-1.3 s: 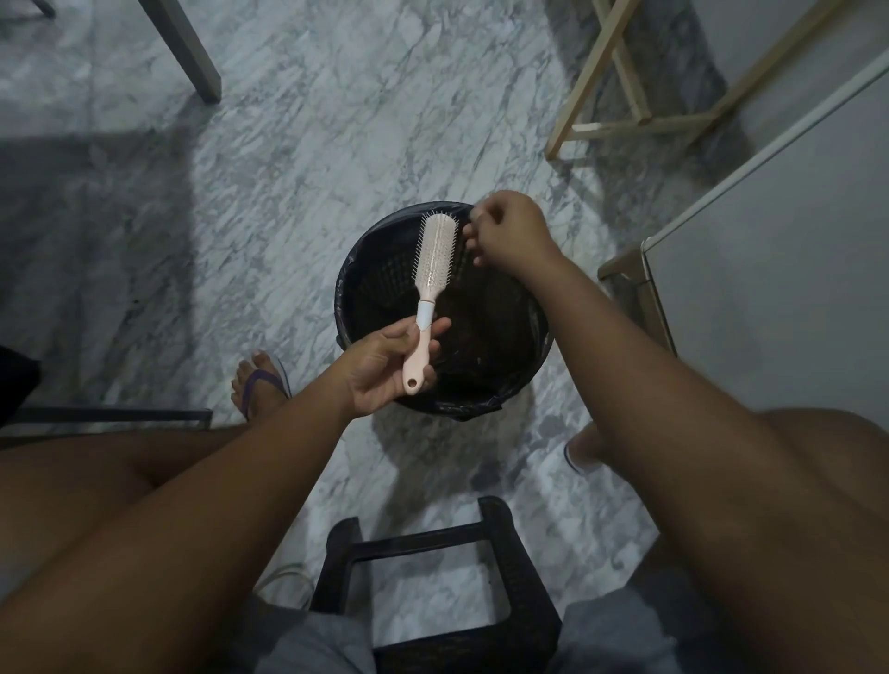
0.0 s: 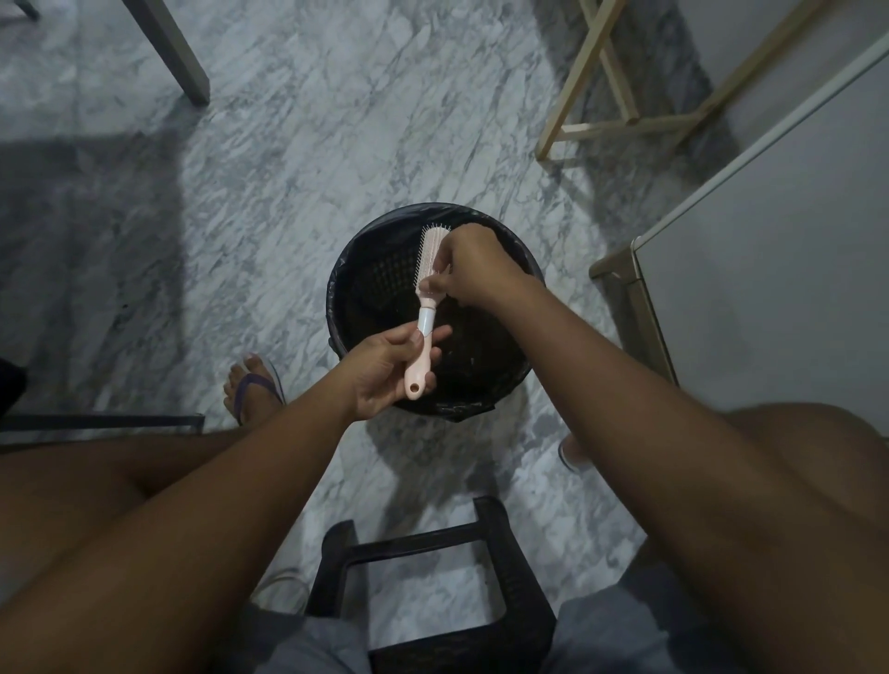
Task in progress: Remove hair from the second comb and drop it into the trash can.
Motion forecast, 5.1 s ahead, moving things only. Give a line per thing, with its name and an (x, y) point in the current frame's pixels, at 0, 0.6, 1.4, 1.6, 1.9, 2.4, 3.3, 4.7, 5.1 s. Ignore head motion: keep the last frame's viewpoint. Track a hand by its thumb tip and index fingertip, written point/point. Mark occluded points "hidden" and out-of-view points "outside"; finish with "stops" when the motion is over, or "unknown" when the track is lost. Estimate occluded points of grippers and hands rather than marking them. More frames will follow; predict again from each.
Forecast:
pink hairbrush: (428, 302) (426, 291) (417, 290) (420, 295) (423, 292) (426, 302) (431, 311) (444, 275) outside
left hand: (425, 339)/(440, 324) (420, 328)/(438, 316) (416, 324)/(431, 313) (415, 329)/(433, 322) (412, 326)/(431, 319) (421, 339)/(439, 331) (420, 343)/(437, 339) (440, 305)/(448, 307) outside
right hand: (423, 286)/(441, 275) (430, 246)/(432, 249) (415, 270)/(445, 270) (441, 253)/(448, 268) (479, 233)/(468, 224) (448, 258)/(452, 260) (441, 265)/(445, 276) (481, 214)/(504, 206) outside

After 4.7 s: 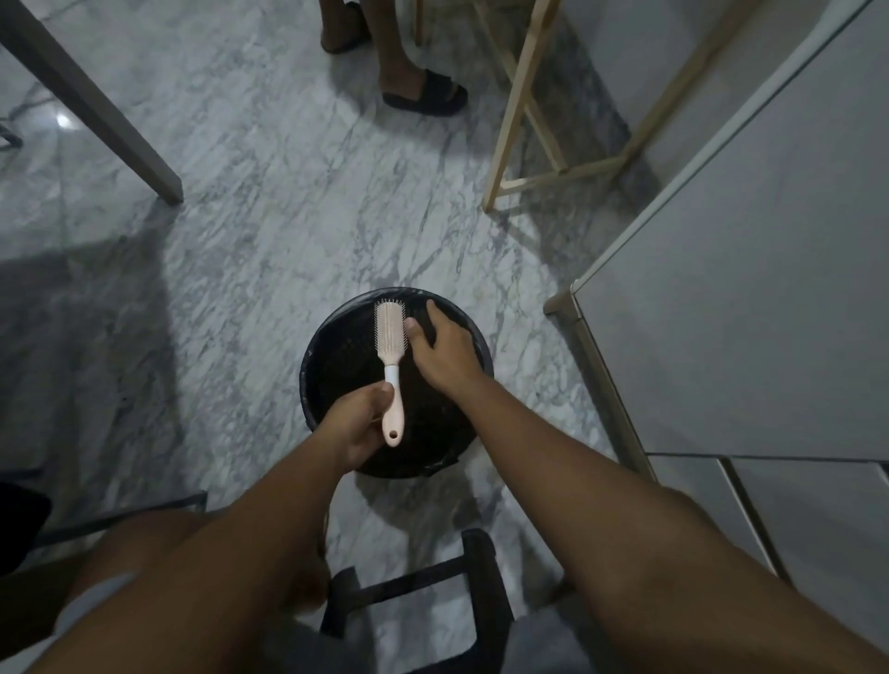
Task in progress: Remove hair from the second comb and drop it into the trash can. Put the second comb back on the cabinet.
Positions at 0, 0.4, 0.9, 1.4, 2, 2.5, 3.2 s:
pink hairbrush: (392, 364) (539, 153) hidden hidden hidden outside outside
left hand: (390, 392)/(400, 389) (529, 202)/(541, 215) unknown
right hand: (410, 321)/(433, 302) (662, 30)/(682, 42) unknown

